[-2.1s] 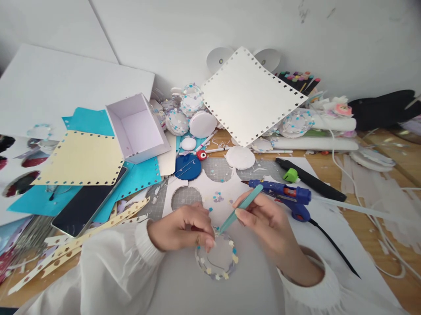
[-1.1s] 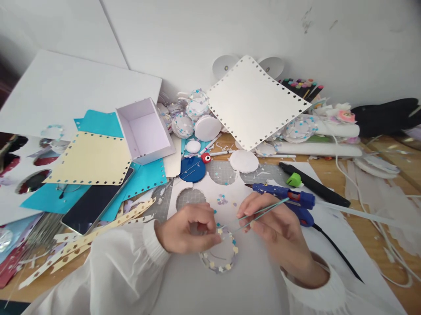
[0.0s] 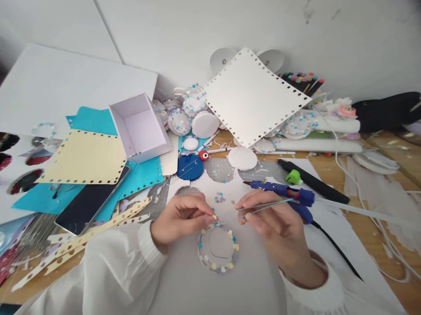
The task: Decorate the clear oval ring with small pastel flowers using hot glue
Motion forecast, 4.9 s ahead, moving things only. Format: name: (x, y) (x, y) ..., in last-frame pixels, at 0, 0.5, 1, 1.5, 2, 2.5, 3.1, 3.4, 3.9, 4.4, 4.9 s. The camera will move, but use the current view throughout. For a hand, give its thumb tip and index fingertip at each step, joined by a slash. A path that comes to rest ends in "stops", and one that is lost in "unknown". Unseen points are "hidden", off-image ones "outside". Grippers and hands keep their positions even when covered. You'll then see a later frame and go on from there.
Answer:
teal tweezers: (259, 207) (263, 210) (264, 227) (267, 222) (260, 214) (255, 215) (236, 216) (227, 214) (226, 219) (194, 216) (175, 223)
tiny pale yellow flower: (215, 217) (214, 218) (214, 216) (214, 215) (215, 218) (212, 211) (200, 203) (196, 199) (199, 203) (187, 176) (200, 193)
left hand: (215, 220)/(216, 221) (215, 222)/(215, 223) (214, 220)/(215, 221) (215, 220)/(215, 220) (215, 222)/(216, 222) (213, 213)/(214, 214) (214, 213)/(217, 207) (211, 205)/(213, 204) (217, 218)/(223, 215) (197, 189)/(194, 205) (197, 203)/(183, 215)
right hand: (249, 213)/(246, 208) (257, 210)/(265, 206) (250, 228)/(257, 225) (251, 222)/(260, 220) (249, 215)/(257, 215) (247, 213)/(258, 217) (232, 220)/(243, 221) (229, 219)/(232, 217) (228, 223)/(240, 239) (260, 238)/(254, 239) (283, 216)/(302, 208)

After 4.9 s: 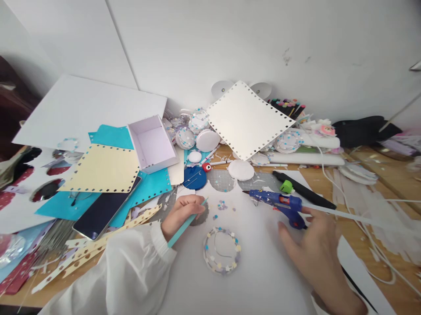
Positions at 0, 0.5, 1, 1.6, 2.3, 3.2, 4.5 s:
teal tweezers: (185, 225) (190, 232) (192, 236) (192, 238) stops
blue hot glue gun: (280, 202) (285, 198) (272, 209) (265, 212) stops
tiny pale yellow flower: (207, 199) (214, 207) (218, 214) stops
left hand: (205, 208)/(192, 218) (210, 217)/(193, 223) (213, 225)/(193, 225) (213, 229)/(193, 226) stops
right hand: (281, 221)/(296, 214) (264, 206)/(279, 215) (261, 215)/(264, 215) (258, 216)/(261, 218) (258, 216)/(261, 216) (259, 216)/(261, 215) (261, 213)/(264, 212)

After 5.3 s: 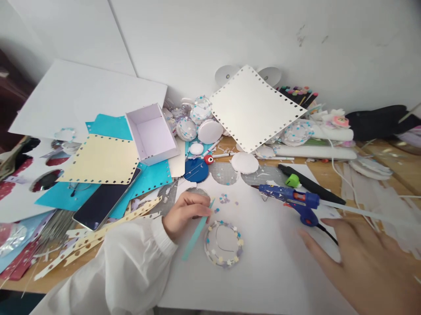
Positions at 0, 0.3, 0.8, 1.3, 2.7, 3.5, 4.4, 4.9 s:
teal tweezers: (199, 229) (201, 227) (215, 222) (254, 201) (262, 214) (264, 227) (260, 228) (256, 204)
tiny pale yellow flower: (214, 198) (213, 194) (213, 186) (229, 220) hidden hidden hidden hidden
left hand: (211, 212)/(206, 223) (210, 208)/(203, 220) (209, 194)/(199, 216) (224, 228)/(211, 243) (224, 227)/(215, 244) (223, 225)/(214, 242) (224, 223)/(210, 240) (223, 223)/(209, 238)
right hand: (302, 229)/(311, 221) (255, 224)/(240, 219) (220, 213)/(209, 213) (250, 200)/(249, 203) (250, 216)/(246, 217) (249, 227)/(244, 222) (246, 228)/(242, 222) (248, 209)/(245, 206)

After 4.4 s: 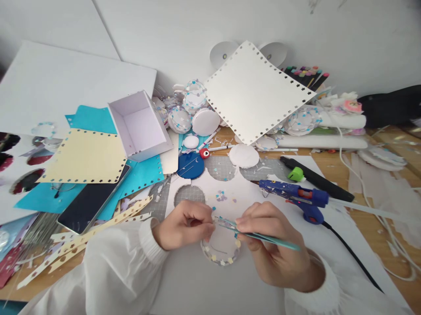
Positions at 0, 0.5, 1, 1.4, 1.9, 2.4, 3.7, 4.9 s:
teal tweezers: (260, 236) (255, 207) (248, 204) (246, 202) (246, 200) (245, 200) (263, 225) (262, 202)
clear ring decorated with pastel flowers: (221, 242) (220, 242) (220, 243) (219, 241) (219, 240) (219, 239) (217, 244) (220, 255)
left hand: (219, 227)/(204, 245) (218, 227)/(202, 244) (219, 228)/(202, 245) (219, 228)/(202, 245) (220, 227)/(205, 244) (221, 230)/(204, 246) (213, 228)/(199, 244) (218, 242)/(199, 248)
right hand: (244, 233)/(238, 231) (246, 212)/(243, 210) (242, 204)/(242, 205) (241, 203)/(241, 203) (241, 202)/(243, 202) (239, 202)/(240, 202) (248, 225)/(246, 225) (259, 208)/(259, 204)

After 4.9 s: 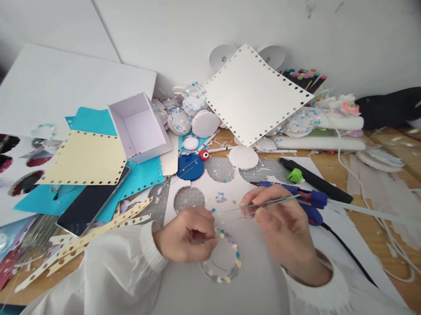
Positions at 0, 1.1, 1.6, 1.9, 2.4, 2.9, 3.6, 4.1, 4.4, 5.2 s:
teal tweezers: (262, 204) (247, 202) (246, 205) (245, 203) (240, 198) (238, 202) (239, 203) (247, 210) (249, 207) (245, 208)
left hand: (218, 243)/(199, 250) (209, 204)/(210, 204) (208, 203)/(207, 204) (207, 204)/(203, 207) (207, 201)/(207, 198) (208, 198)/(204, 201) (205, 200)/(202, 204) (209, 214)/(203, 216) (208, 212)/(208, 212) (207, 202)/(205, 209)
right hand: (259, 209)/(258, 205) (241, 207)/(240, 202) (240, 209)/(236, 205) (236, 207)/(235, 203) (241, 199)/(239, 196) (237, 204)/(236, 200) (234, 208)/(233, 201) (244, 213)/(241, 207) (250, 211)/(246, 205) (240, 213)/(238, 205)

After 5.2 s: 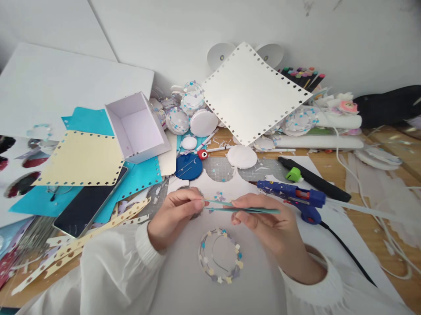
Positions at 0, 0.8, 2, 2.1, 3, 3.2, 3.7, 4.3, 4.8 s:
teal tweezers: (243, 208) (254, 222) (255, 220) (251, 213) (235, 247) (235, 247) (233, 246) (276, 218) (281, 200)
left hand: (205, 202)/(203, 209) (207, 213)/(207, 214) (210, 216)/(210, 223) (211, 217)/(210, 223) (207, 211)/(206, 217) (206, 211)/(204, 216) (208, 214)/(205, 220) (207, 211)/(211, 212) (205, 215)/(213, 210)
right hand: (238, 213)/(236, 205) (241, 225)/(240, 217) (243, 223)/(236, 220) (245, 216)/(238, 215) (234, 246)/(219, 244) (234, 249)/(218, 244) (235, 248)/(217, 242) (259, 220)/(259, 208) (272, 202)/(270, 192)

